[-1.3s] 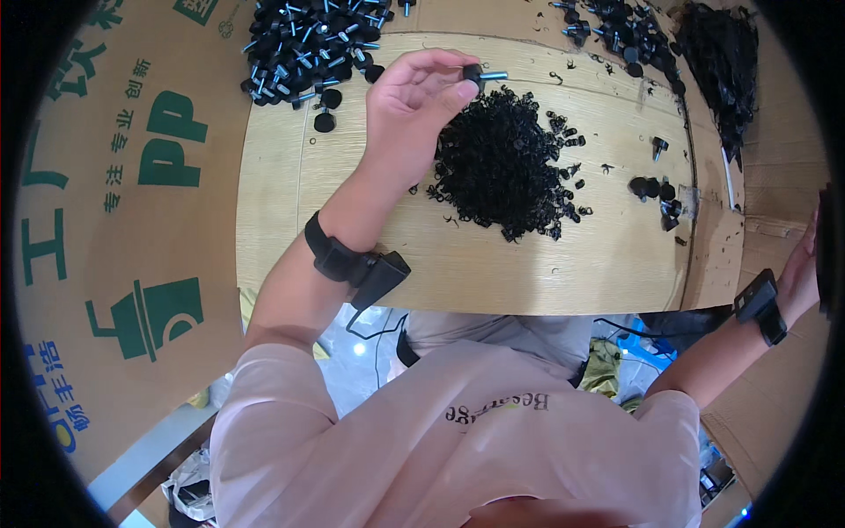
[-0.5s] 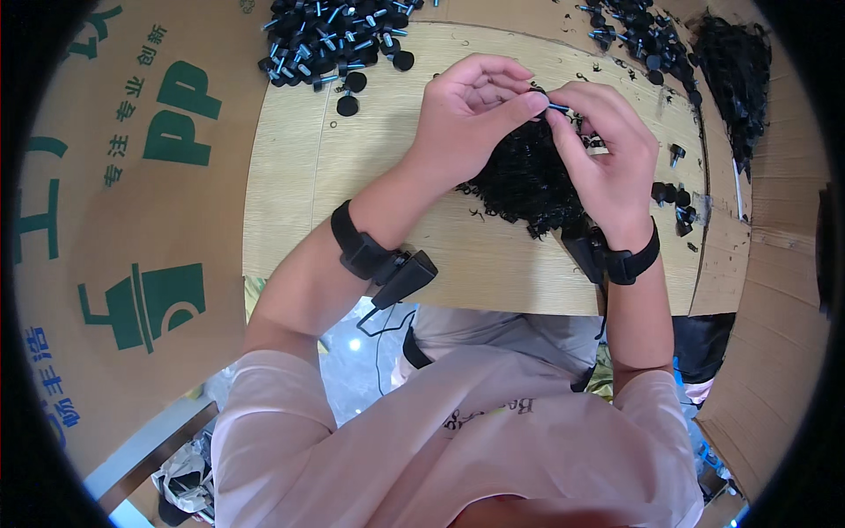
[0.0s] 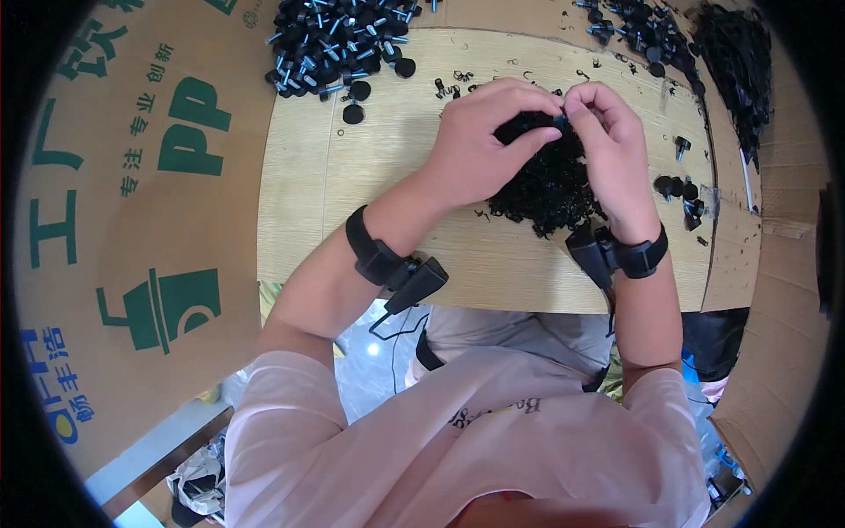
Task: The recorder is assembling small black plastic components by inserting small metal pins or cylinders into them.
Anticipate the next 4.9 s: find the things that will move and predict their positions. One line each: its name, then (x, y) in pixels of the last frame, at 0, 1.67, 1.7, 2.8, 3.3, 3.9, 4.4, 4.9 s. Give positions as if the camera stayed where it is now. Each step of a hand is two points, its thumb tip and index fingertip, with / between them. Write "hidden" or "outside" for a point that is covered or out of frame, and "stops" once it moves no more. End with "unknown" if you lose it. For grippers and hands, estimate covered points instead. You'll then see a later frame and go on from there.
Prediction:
black knob with threaded metal stud: (661, 186) (661, 186) (661, 186) (581, 147) (549, 100) (550, 118) (561, 129) (553, 131)
left hand: (549, 135)/(555, 109) (399, 71)/(390, 47) (426, 65)/(418, 40) (575, 143)/(571, 111) (544, 119)/(546, 73) (546, 135)/(555, 102) (549, 147)/(573, 128) (543, 146)/(559, 112)
right hand: (572, 103)/(569, 107) (531, 141)/(511, 128) (540, 142)/(521, 127) (594, 143)/(600, 119) (571, 129)/(568, 102) (573, 131)/(565, 123) (580, 123)/(565, 122) (575, 129)/(567, 113)

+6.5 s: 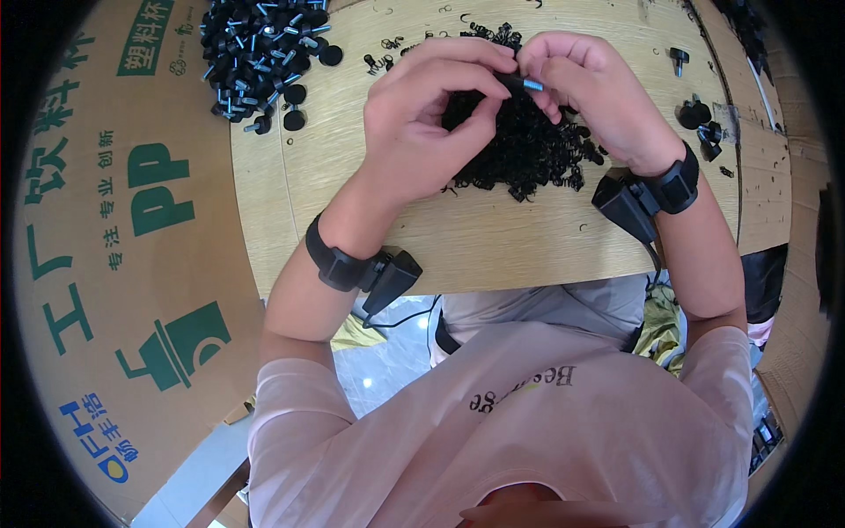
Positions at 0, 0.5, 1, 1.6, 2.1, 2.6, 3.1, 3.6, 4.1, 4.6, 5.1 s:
black knob with threaded metal stud: (516, 83) (472, 47) (505, 61) (483, 47) (506, 44) (327, 116) (446, 141) (318, 152) (237, 112) hidden hidden
black knob with threaded metal stud: (679, 58) (679, 58) (679, 58) (679, 58) (679, 58) (679, 58) (679, 58) (679, 58) (679, 58) (679, 58) (653, 38)
left hand: (492, 103)/(505, 91) (471, 68)/(451, 34) (490, 87)/(472, 49) (477, 74)/(463, 45) (486, 79)/(498, 60) (337, 131)/(315, 106) (433, 178)/(407, 164) (330, 163)/(302, 138) (249, 115)/(236, 112) (226, 119)/(216, 111) (490, 52)/(497, 33)
right hand: (529, 65)/(517, 80) (706, 31)/(706, 10) unknown

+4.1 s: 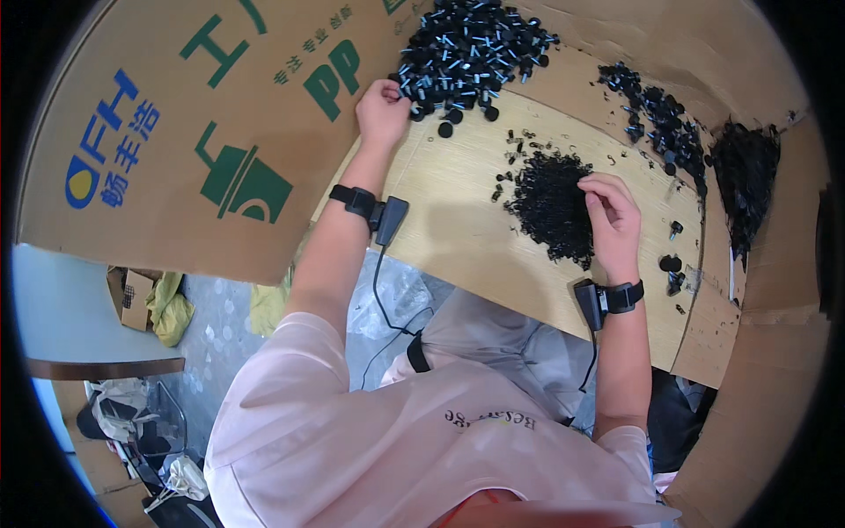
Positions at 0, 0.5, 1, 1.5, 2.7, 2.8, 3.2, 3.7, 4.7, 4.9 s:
black knob with threaded metal stud: (675, 228) (675, 228) (665, 208) (651, 184) (597, 174) stops
left hand: (406, 99)/(398, 89) (400, 87)/(398, 76) (587, 171)/(596, 164) (586, 188)/(599, 173) (584, 180)/(596, 158) (584, 181)/(595, 155) (585, 171)/(590, 141) (586, 175)/(589, 159) (588, 176)/(590, 157) (587, 184)/(592, 164)
right hand: (590, 194)/(585, 186) (592, 207)/(578, 189) (667, 219)/(668, 207) (647, 197)/(651, 175) (599, 185)/(602, 169) (599, 185)/(601, 170) (600, 185)/(601, 170) (597, 191)/(597, 175) stops

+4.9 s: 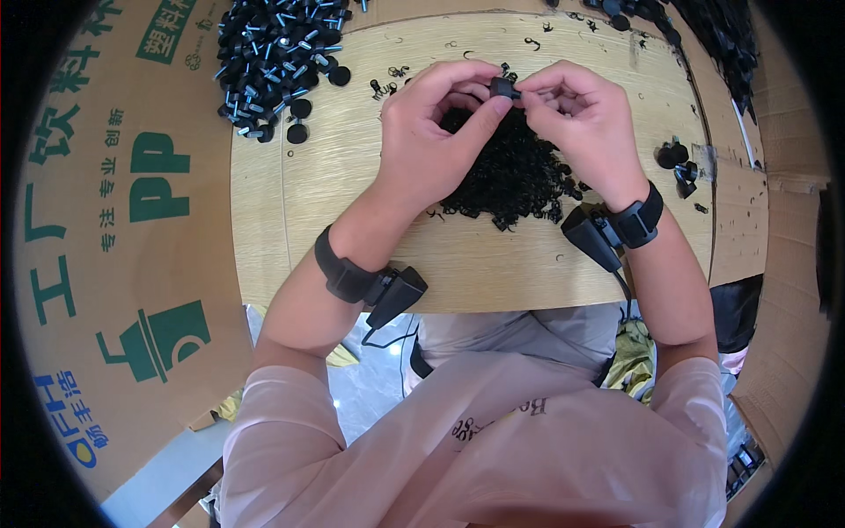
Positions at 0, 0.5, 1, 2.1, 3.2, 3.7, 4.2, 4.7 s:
black knob with threaded metal stud: (504, 88) (501, 97) (500, 97) (483, 65) (540, 131) (235, 68) hidden hidden
left hand: (502, 106)/(496, 73) (488, 109)/(506, 79) (501, 109)/(509, 84) (479, 82)/(467, 49) (535, 138)/(539, 118) (251, 60)/(232, 57) (272, 76)/(259, 71) (285, 47)/(281, 39)

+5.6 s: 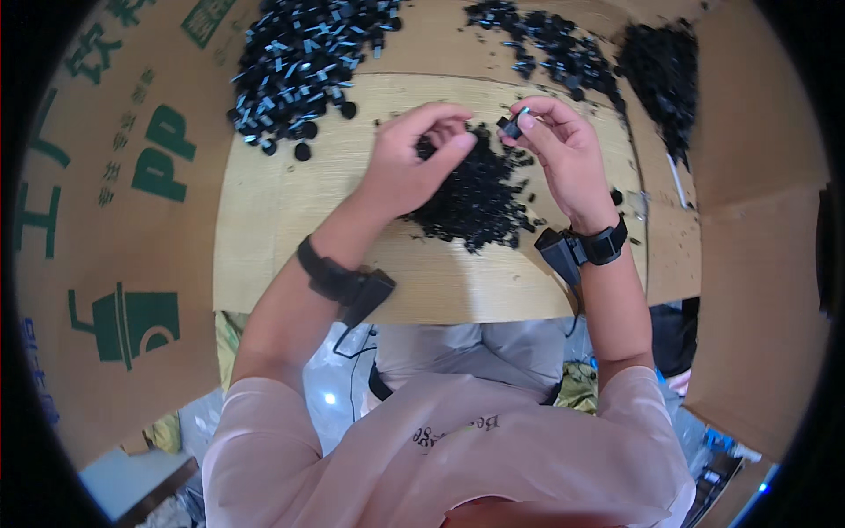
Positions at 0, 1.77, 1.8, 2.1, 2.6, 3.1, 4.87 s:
black knob with threaded metal stud: (515, 125) (464, 133) (464, 133) (465, 134) (482, 145) (465, 134) (460, 116)
left hand: (466, 139)/(470, 120) (454, 150)/(459, 118) (455, 150)/(460, 119) (456, 149)/(462, 122) (459, 156)/(475, 143) (454, 152)/(462, 118) (444, 132)/(441, 104)
right hand: (525, 121)/(515, 110) (473, 144)/(470, 124) (473, 144)/(469, 126) (477, 139)/(471, 131) (484, 129)/(474, 130) (496, 126)/(495, 108) unknown

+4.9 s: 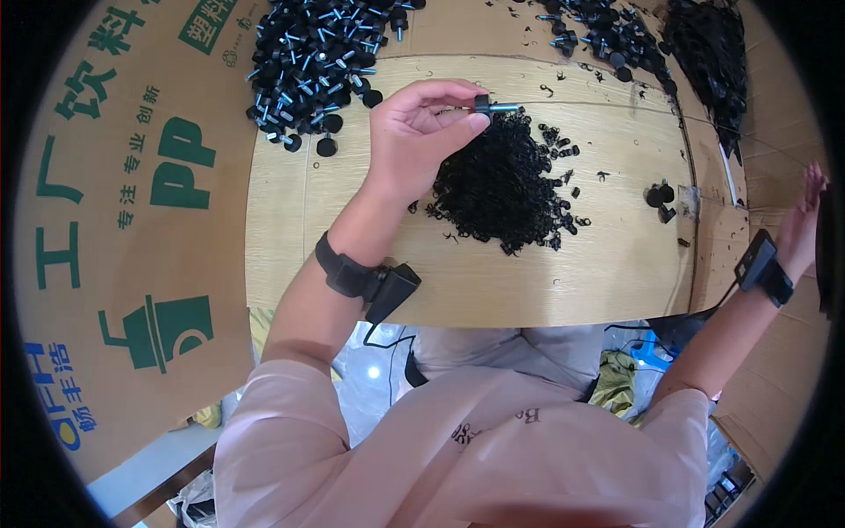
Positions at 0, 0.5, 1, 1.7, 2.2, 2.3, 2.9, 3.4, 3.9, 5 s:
black knob with threaded metal stud: (491, 106) (501, 116) (522, 133) (303, 90) (340, 80) (346, 81) hidden hidden hidden hidden
black knob with threaded metal stud: (654, 198) (654, 198) (654, 198) (654, 198) (654, 198) (654, 198) (650, 185) (646, 174) (506, 107) (510, 134)
left hand: (475, 123)/(469, 92) (490, 135)/(489, 100) (506, 152)/(511, 130) (314, 84)/(304, 77) (354, 72)/(346, 53) (361, 74)/(355, 53) (413, 90)/(413, 62) (449, 101)/(453, 76) (507, 133)/(502, 95) (501, 139)/(505, 122)

